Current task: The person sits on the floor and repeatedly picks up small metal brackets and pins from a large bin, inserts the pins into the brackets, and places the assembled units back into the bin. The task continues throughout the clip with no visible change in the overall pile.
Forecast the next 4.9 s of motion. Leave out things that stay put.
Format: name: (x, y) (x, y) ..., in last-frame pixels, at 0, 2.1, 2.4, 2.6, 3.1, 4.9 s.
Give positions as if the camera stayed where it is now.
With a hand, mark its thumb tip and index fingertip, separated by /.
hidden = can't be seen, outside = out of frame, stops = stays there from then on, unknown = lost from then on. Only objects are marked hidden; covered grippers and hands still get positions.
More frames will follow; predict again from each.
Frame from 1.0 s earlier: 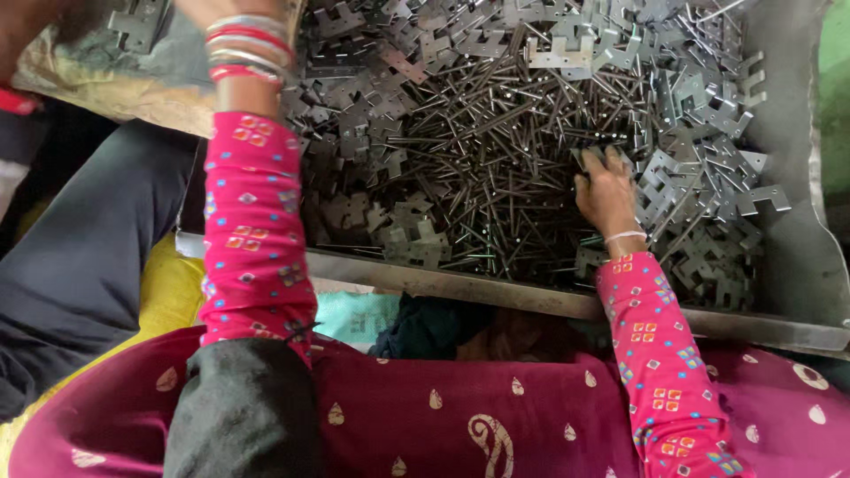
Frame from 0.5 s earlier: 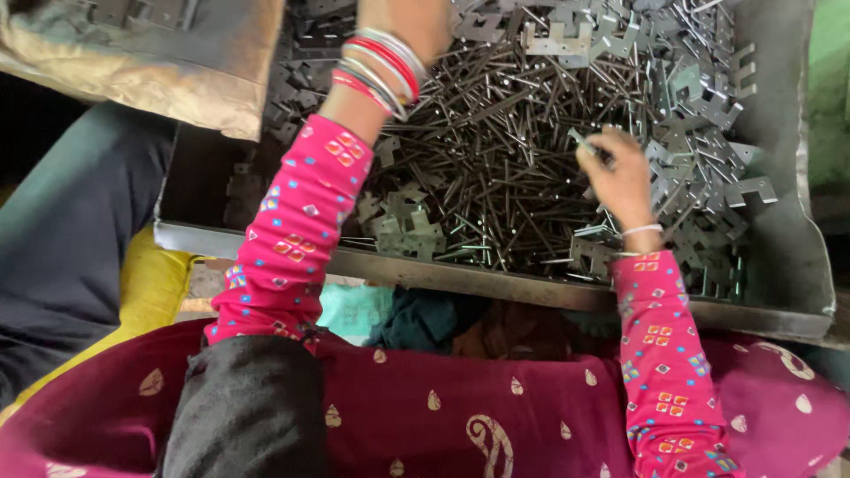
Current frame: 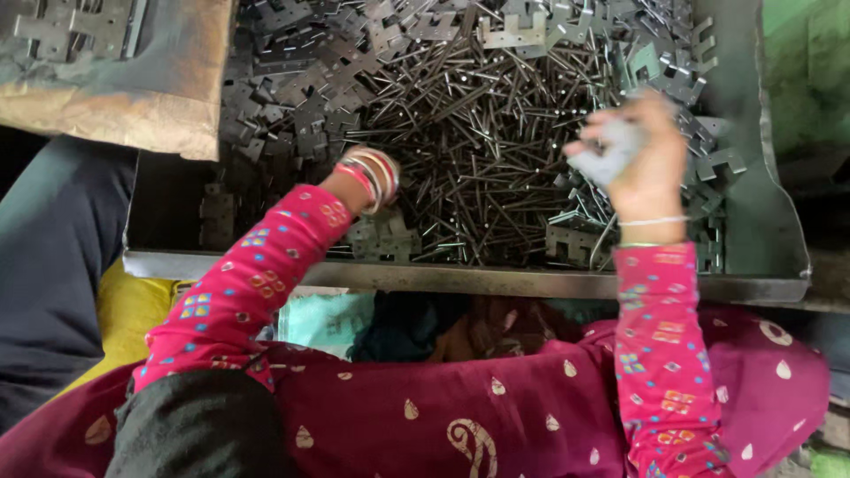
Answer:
notched metal hinge plate: hidden (562, 131) (569, 83) (665, 76) (465, 196) hidden
right hand: (643, 96)/(632, 107) (601, 112)/(599, 111) (619, 108)/(620, 74) (665, 113)/(653, 86) (485, 208)/(468, 188) (559, 142)/(572, 140)

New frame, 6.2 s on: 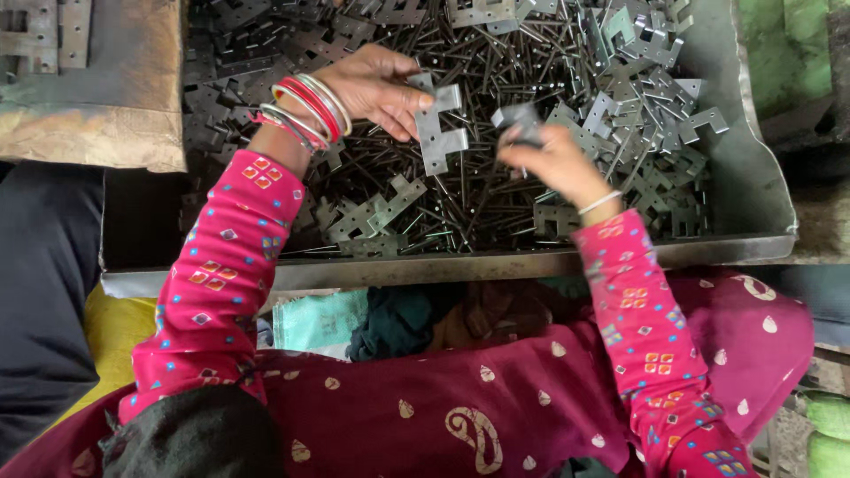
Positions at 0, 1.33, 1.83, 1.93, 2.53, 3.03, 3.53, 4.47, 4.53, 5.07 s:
notched metal hinge plate: (437, 122) (487, 82) hidden hidden hidden hidden hidden hidden hidden hidden
notched metal hinge plate: hidden (585, 82) (482, 149) (470, 164) (464, 180) (441, 169) (456, 162) hidden hidden hidden
notched metal hinge plate: hidden hidden (383, 197) (383, 197) (386, 201) (392, 129) (426, 91) (479, 99) (470, 79) hidden
left hand: (430, 97)/(420, 67) (459, 110)/(465, 83) unknown
right hand: (509, 155)/(506, 153) (600, 83)/(587, 82) (462, 167)/(470, 166) (455, 186)/(467, 179) (456, 193)/(469, 185) (439, 186)/(452, 177) (446, 174)/(454, 168) (540, 139)/(550, 119) (544, 139)/(553, 122) (554, 140)/(561, 126)

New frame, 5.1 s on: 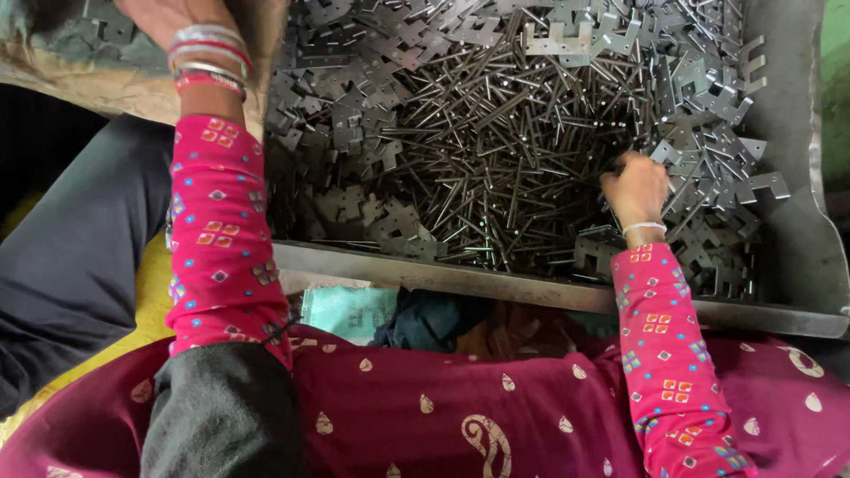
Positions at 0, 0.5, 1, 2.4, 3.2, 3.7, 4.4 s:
notched metal hinge plate: (624, 165) (621, 150) (634, 146) (534, 171) hidden hidden hidden
notched metal hinge plate: hidden hidden hidden hidden (623, 206) (594, 174) (557, 165)
left hand: outside/(204, 9) (457, 126)/(447, 111) (434, 197)/(433, 181) (531, 159)/(519, 151) (267, 33)/(258, 28) (435, 58)/(428, 53) (414, 249)/(417, 241)
right hand: (607, 175)/(616, 162) (639, 154)/(639, 140) (613, 132)/(600, 139) (561, 146)/(528, 152) (620, 201)/(653, 192) (618, 158)/(621, 154) (545, 169)/(550, 172)

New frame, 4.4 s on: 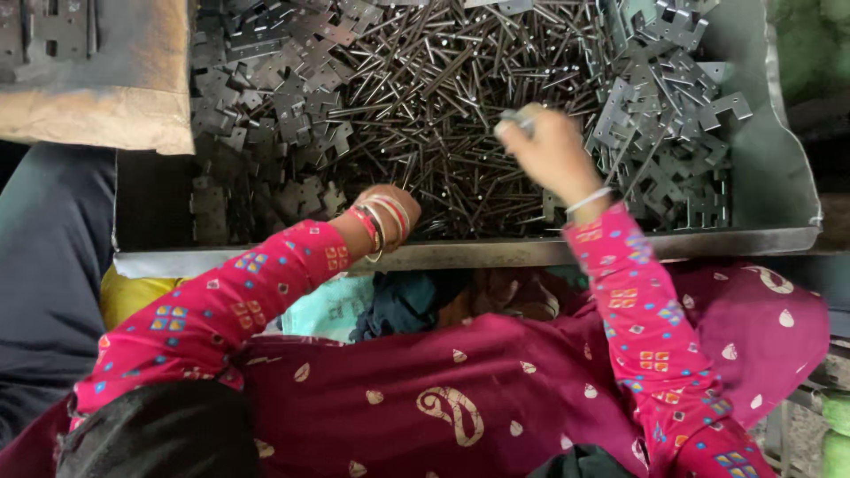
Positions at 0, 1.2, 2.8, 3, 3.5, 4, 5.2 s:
notched metal hinge plate: (515, 123) (580, 113) hidden hidden hidden hidden hidden
notched metal hinge plate: hidden (471, 37) (55, 22) hidden hidden hidden hidden
notched metal hinge plate: hidden hidden (562, 100) (604, 77) (587, 105) (489, 147) (467, 83)
left hand: (386, 235)/(389, 226) (445, 33)/(447, 4) outside (388, 41)/(372, 15) (415, 170)/(389, 138) (435, 138)/(407, 128) (452, 99)/(457, 75)
right hand: (503, 130)/(510, 132) (583, 76)/(565, 76) (568, 113)/(566, 96) (625, 66)/(623, 61) (648, 50)/(560, 80) (492, 172)/(497, 153) (528, 146)/(532, 124)

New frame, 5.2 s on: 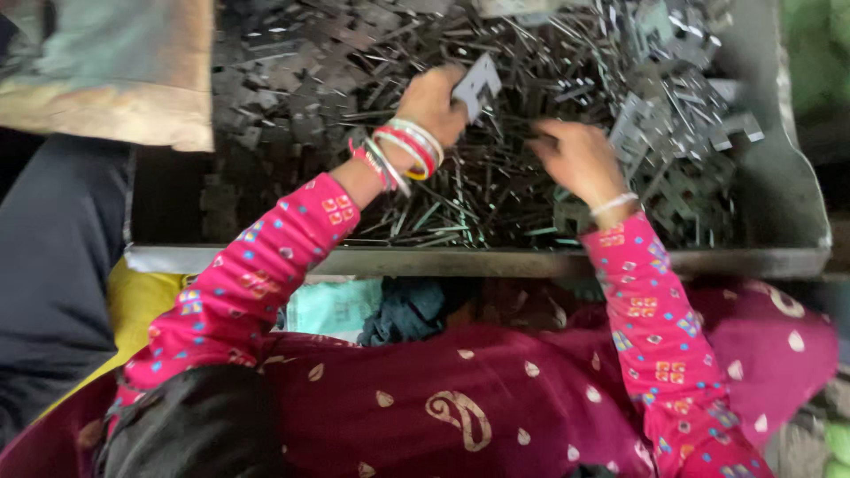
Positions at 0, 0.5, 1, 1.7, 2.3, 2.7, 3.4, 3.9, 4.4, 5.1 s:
notched metal hinge plate: hidden hidden (549, 156) (635, 40) (502, 178) (525, 124) (500, 106) (462, 45) (291, 40) (84, 32)
notched metal hinge plate: hidden hidden hidden hidden hidden hidden hidden (551, 172) (552, 54) (614, 94)
left hand: (460, 101)/(466, 79) (173, 3)/(169, 11) (352, 6)/(341, 15) (424, 139)/(422, 137) (413, 155)/(413, 145) (403, 121)/(391, 123) (486, 131)/(492, 111) (446, 62)/(453, 35) (240, 34)/(227, 27) (324, 32)/(315, 20)
right hand: (533, 149)/(537, 129) (570, 144)/(569, 142) (549, 140)/(544, 141) (678, 54)/(693, 26) (506, 192)/(497, 174) (508, 155)/(510, 148) (522, 111)/(497, 116) (556, 159)/(558, 159) (597, 75)/(601, 59) (636, 70)/(629, 72)

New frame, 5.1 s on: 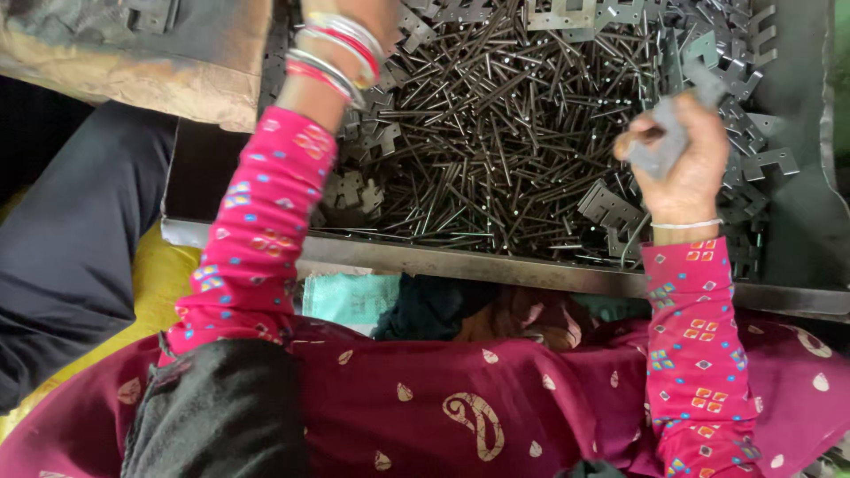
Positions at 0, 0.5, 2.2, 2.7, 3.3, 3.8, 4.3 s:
notched metal hinge plate: (672, 122) (553, 138) (530, 122) (372, 84) (117, 23) hidden hidden
notched metal hinge plate: hidden hidden hidden (586, 206) (564, 199) (550, 162) (665, 82)
left hand: (376, 31)/(369, 19) (389, 149)/(388, 143) (520, 138)/(526, 121) unknown
right hand: (689, 101)/(680, 102) (527, 158)/(528, 159) (582, 127)/(562, 129) (575, 209)/(589, 181) (558, 199)/(568, 183) (562, 156)/(573, 150) (694, 127)/(712, 89)

